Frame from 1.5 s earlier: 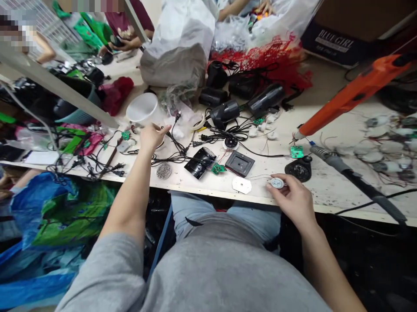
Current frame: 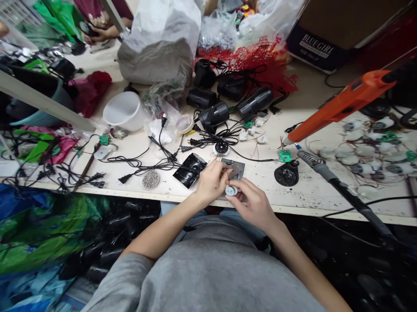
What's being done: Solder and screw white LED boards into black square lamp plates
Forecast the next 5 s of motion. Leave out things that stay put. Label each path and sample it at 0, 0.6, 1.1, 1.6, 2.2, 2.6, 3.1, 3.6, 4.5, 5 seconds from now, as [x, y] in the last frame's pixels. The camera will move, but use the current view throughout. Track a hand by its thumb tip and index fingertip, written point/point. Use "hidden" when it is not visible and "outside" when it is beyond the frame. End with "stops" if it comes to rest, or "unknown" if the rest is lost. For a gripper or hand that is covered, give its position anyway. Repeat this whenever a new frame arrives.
orange electric screwdriver: [339, 106] [339, 106] [339, 106] [312, 108] [307, 141] [294, 140] [279, 139] [282, 138] [235, 140] [280, 141]
small round silver motor: [231, 191] [233, 192] [241, 189] stops
left hand: [229, 171]/[229, 171] [226, 175]/[227, 158] [230, 177]/[229, 176] [238, 179]/[238, 164] [239, 177]/[236, 162] [240, 177]/[237, 165] [236, 178]/[237, 166] [227, 172]/[225, 177] [226, 173]/[226, 176] [219, 172]/[218, 180]
right hand: [231, 193]/[227, 185] [233, 195]/[228, 188] [291, 154]/[338, 133] [272, 130]/[311, 102] [356, 155]/[258, 134] unknown

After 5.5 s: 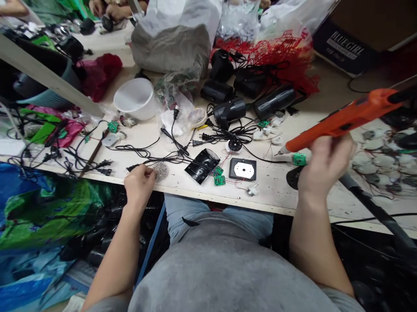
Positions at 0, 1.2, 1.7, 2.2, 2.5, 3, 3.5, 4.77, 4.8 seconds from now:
shiny white oval LED board: [244, 170] [235, 177] [237, 182] [235, 183] [232, 181] [232, 183] [231, 183] [243, 172] [243, 171]
small clear plastic lens: hidden [242, 168] [245, 167] [272, 175] [262, 168] [252, 168] [242, 168] hidden hidden
left hand: [154, 170]/[151, 174] [239, 182]/[240, 165] [240, 187]/[243, 173] [237, 186]/[242, 173] [236, 185]/[239, 172] [235, 187]/[237, 174] [235, 186]/[236, 174] [239, 175]/[240, 165] [239, 175]/[241, 165]

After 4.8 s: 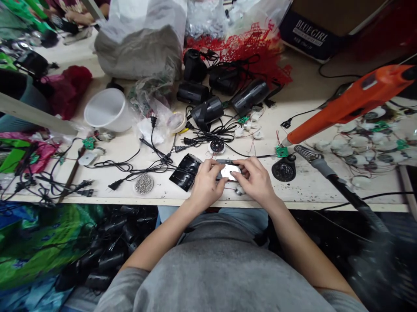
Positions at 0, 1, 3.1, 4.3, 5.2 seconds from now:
small clear plastic lens: hidden hidden hidden [255, 149] [225, 166]
left hand: [225, 176]/[225, 166] [219, 180]/[224, 178] [130, 183]/[131, 183] [128, 182]/[131, 180] [173, 172]/[175, 173]

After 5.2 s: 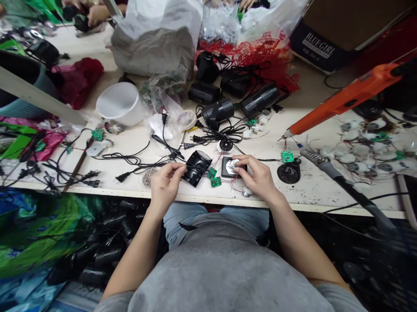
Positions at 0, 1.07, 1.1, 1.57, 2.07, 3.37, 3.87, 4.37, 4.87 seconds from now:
orange electric screwdriver: [344, 99] hidden hidden [332, 170] [328, 175] [303, 130] [273, 116] [271, 120] [276, 128]
black square lamp plate: [231, 167] [231, 167] [231, 167] [231, 167] [231, 167] [239, 167] stops
left hand: [184, 167]/[185, 167] [238, 181]/[230, 180] [238, 181]/[229, 180] [237, 184]/[230, 185] [238, 183]/[234, 185] [240, 168]/[235, 171] [239, 168]/[235, 168] stops

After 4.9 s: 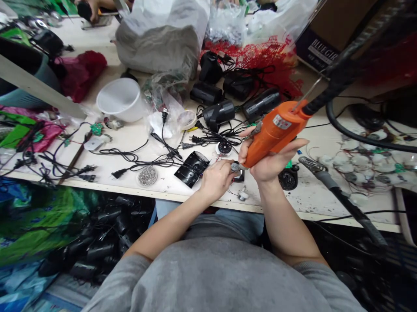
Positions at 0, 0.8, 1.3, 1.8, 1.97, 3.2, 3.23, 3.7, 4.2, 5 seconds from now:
orange electric screwdriver: [274, 134] [346, 166] [341, 169] [341, 156] [331, 149] [299, 142] [300, 142] [294, 138] [307, 151] [296, 135]
left hand: [237, 173]/[233, 170] [237, 175]/[232, 177] [236, 177]/[233, 179] [144, 171]/[140, 174] [145, 175]/[140, 177] [154, 159]/[153, 162] [149, 160]/[148, 163] [148, 174]/[145, 178] [174, 167]/[171, 167] [230, 173]/[223, 188]
right hand: [309, 142]/[248, 136] [283, 177]/[275, 151] [278, 179]/[271, 154] [282, 154]/[283, 142] [274, 151]/[275, 141] [250, 145]/[254, 140] [250, 145]/[254, 140] [244, 146]/[250, 141] [274, 157]/[269, 140] unknown

